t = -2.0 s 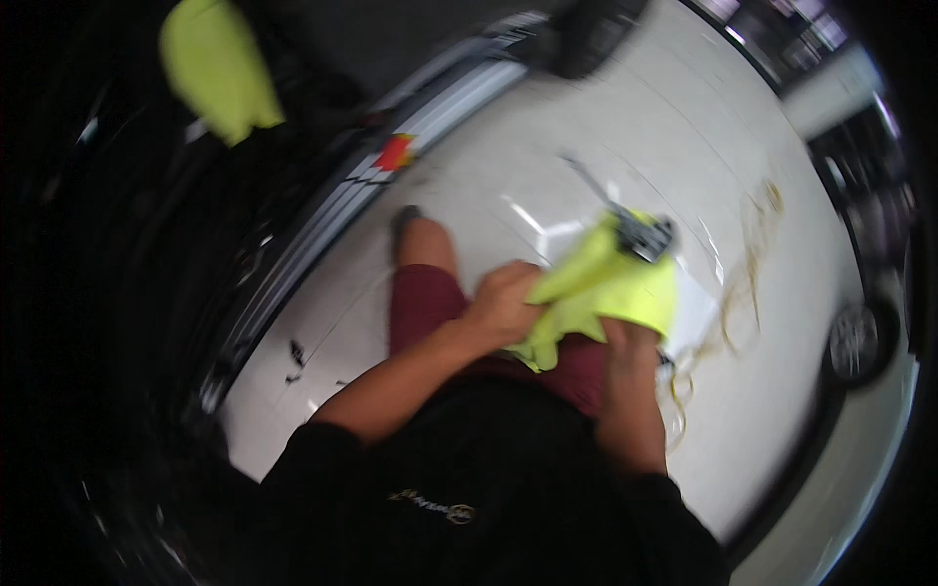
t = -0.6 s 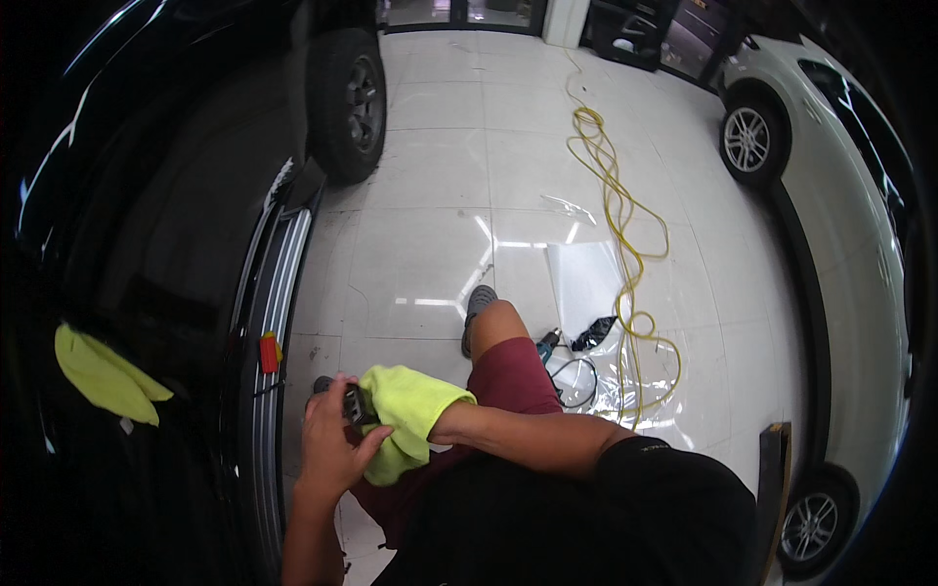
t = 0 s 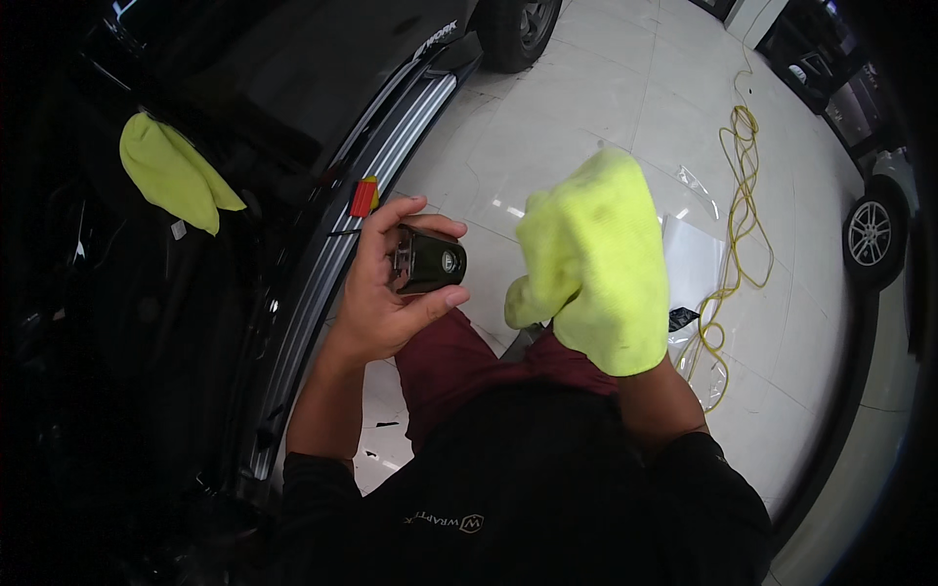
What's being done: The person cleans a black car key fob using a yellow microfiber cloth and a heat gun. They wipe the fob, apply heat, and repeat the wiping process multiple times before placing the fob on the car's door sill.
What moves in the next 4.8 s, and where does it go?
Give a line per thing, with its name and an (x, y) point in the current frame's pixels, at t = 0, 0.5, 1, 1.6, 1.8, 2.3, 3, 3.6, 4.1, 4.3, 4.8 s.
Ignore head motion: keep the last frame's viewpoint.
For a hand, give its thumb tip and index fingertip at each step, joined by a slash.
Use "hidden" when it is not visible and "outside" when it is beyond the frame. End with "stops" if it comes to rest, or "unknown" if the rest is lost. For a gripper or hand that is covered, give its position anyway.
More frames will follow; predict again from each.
black key fob-like lock piece with metal stem: (428, 261) (445, 269) (463, 268) (449, 309) (450, 301) (457, 252) (518, 254) (548, 252) (578, 251) (559, 234) (514, 219)
yellow microfiber cloth: (594, 264) (548, 313) (539, 298) (530, 309) (535, 306) (542, 302) (622, 309) stops
left hand: (463, 295)/(425, 202) (482, 312)/(464, 237) (480, 299)/(468, 244) (460, 343)/(470, 298) (468, 335)/(469, 297) (480, 287)/(468, 220) (531, 294)/(520, 216) (555, 282)/(553, 208) (565, 281)/(570, 245) (545, 261)/(553, 248) (488, 246)/(504, 257)
right hand: (576, 285)/(575, 259) (513, 318)/(501, 291) (504, 303)/(500, 281) (512, 325)/(509, 315) (522, 327)/(510, 314) (551, 274)/(523, 264) (632, 324)/(628, 295) (668, 290)/(668, 263) (586, 277)/(594, 242) (563, 261)/(591, 230) (554, 249)/(570, 210)

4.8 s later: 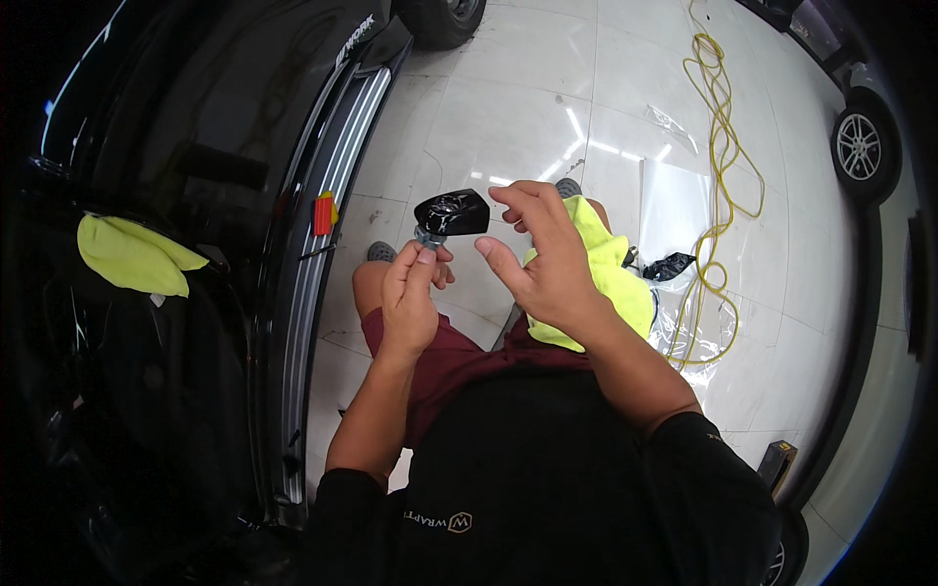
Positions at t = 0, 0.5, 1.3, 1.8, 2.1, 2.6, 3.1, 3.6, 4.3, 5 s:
black key fob-like lock piece with metal stem: (448, 215) (459, 196) (557, 50) (591, 123) (601, 149) (685, 174) (662, 144) (668, 138) (661, 143) (696, 157)
teal Makita heat gun: (633, 261) (633, 261) (593, 277) (723, 248) (798, 308) (783, 413) (782, 371) (753, 333) (743, 317) (750, 323)
left hand: (425, 251)/(447, 258) (432, 204)/(454, 179) (550, 52)/(558, 63) (582, 132)/(578, 119) (585, 166)/(591, 149) (653, 189)/(652, 161) (634, 157)/(635, 143) (647, 162)/(651, 158) (637, 158)/(637, 149) (676, 180)/(673, 173)
right hand: (486, 244)/(496, 197) (658, 227)/(661, 225) (591, 294)/(603, 294) (707, 275)/(705, 269) (759, 332)/(755, 320) (743, 470)/(743, 422) (748, 407)/(741, 380) (718, 370)/(702, 359) (699, 340)/(691, 333) (708, 351)/(702, 346)

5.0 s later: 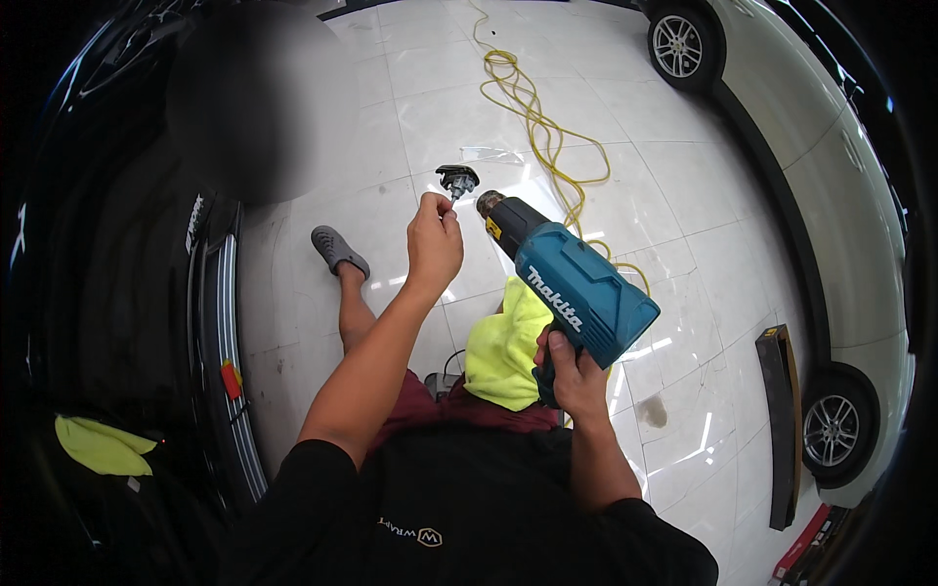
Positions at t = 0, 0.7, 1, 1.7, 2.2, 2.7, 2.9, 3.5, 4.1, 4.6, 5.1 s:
black key fob-like lock piece with metal stem: (457, 180) (454, 177) (454, 178) (453, 168) (446, 167) (411, 168) (416, 174) (421, 177) (385, 195) (368, 234) (381, 239)
teal Makita heat gun: (569, 284) (565, 280) (567, 280) (565, 286) (567, 297) (559, 294) (554, 294) (562, 285) (584, 287) (604, 270) (596, 262)
left hand: (450, 211)/(446, 207) (443, 219)/(443, 208) (442, 221)/(443, 208) (437, 221)/(439, 209) (431, 216)/(428, 204) (408, 211)/(403, 199) (405, 212)/(402, 200) (410, 219)/(415, 212) (369, 232)/(370, 220) (327, 237)/(332, 231) (340, 238)/(345, 231)
right hand: (549, 334)/(546, 332) (550, 328)/(541, 334) (552, 329)/(544, 333) (552, 337)/(543, 332) (553, 349)/(546, 329) (544, 347)/(538, 337) (539, 345)/(532, 340) (544, 341)/(538, 335) (590, 342)/(575, 329) (624, 339)/(601, 307) (602, 322)/(579, 303)

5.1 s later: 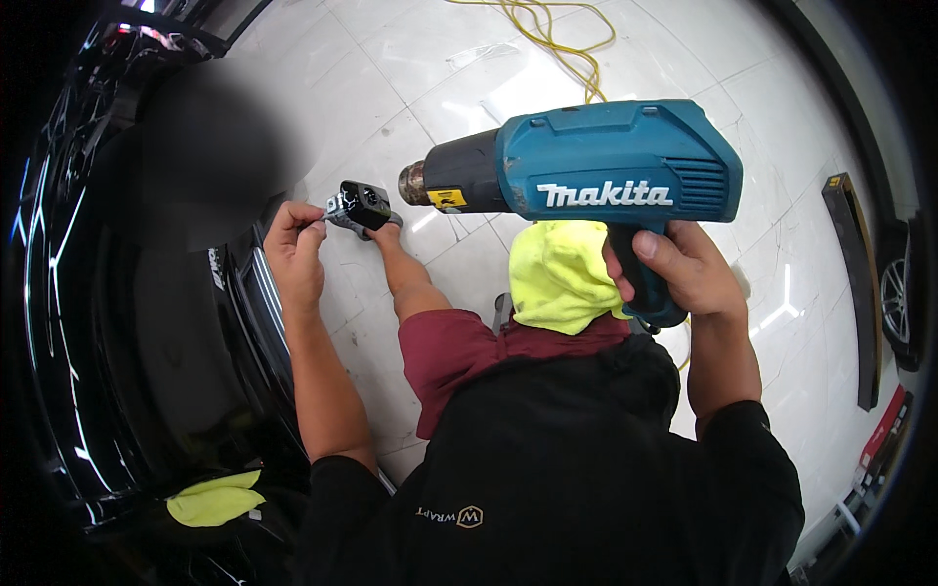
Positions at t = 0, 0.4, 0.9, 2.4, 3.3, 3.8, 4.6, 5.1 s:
black key fob-like lock piece with metal stem: (361, 205) (396, 194) (434, 166) (523, 209) (398, 76) outside (114, 42) (117, 47)
yellow microfiber cloth: (564, 277) (564, 277) (564, 277) (564, 277) (566, 177) outside (159, 0) (147, 69)
teal Makita heat gun: (589, 167) (674, 114) (638, 220) (618, 219) stops
left hand: (318, 226)/(319, 217) (358, 205)/(362, 187) (420, 163)/(429, 155) (523, 232)/(508, 192) (410, 84)/(398, 63) outside unknown
right hand: (638, 235)/(606, 207) (690, 158)/(675, 172) (639, 243)/(644, 242) (535, 238)/(530, 180) (623, 114)/(610, 130) outside outside/(136, 12) (115, 54)/(110, 75)

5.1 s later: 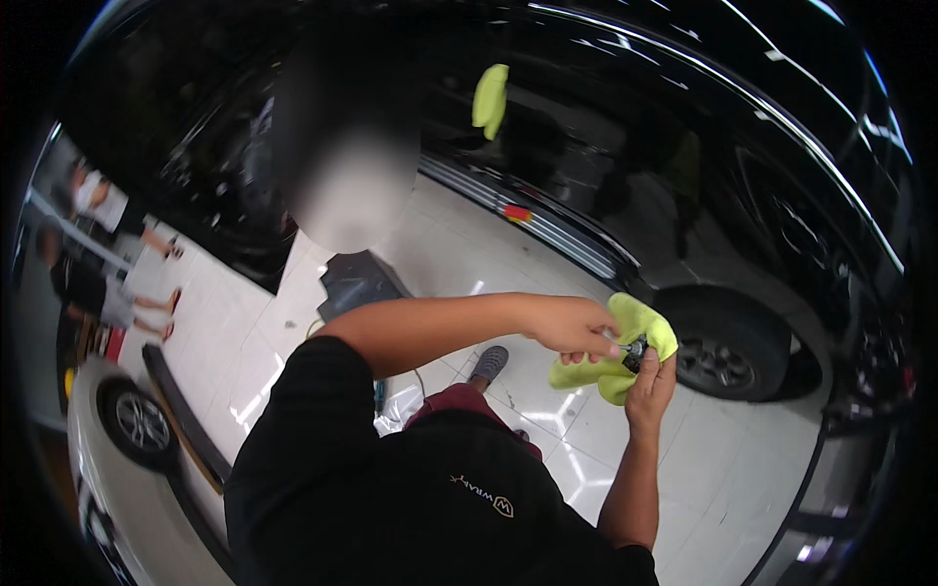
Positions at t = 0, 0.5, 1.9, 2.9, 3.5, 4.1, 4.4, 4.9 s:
black key fob-like lock piece with metal stem: (636, 353) (406, 363) (205, 329) (291, 279) (396, 153) (418, 44) (424, 40) (452, 59)
yellow microfiber cloth: (621, 349) (417, 383) (279, 338) (319, 295) (420, 193) (396, 136) (384, 90) (372, 123)
left hand: (616, 354)/(621, 338) (379, 358)/(394, 355) (246, 320)/(260, 299) (330, 300)/(329, 286) (409, 183)/(416, 187) (382, 122)/(387, 123) (373, 84)/(377, 88) (366, 109)/(367, 115)
right hand: (649, 347)/(649, 328) (450, 318)/(432, 312) (259, 291)/(256, 291) (352, 299)/(354, 307) (421, 196)/(428, 205) (434, 77)/(441, 72) (437, 62)/(443, 56) (459, 79)/(467, 73)

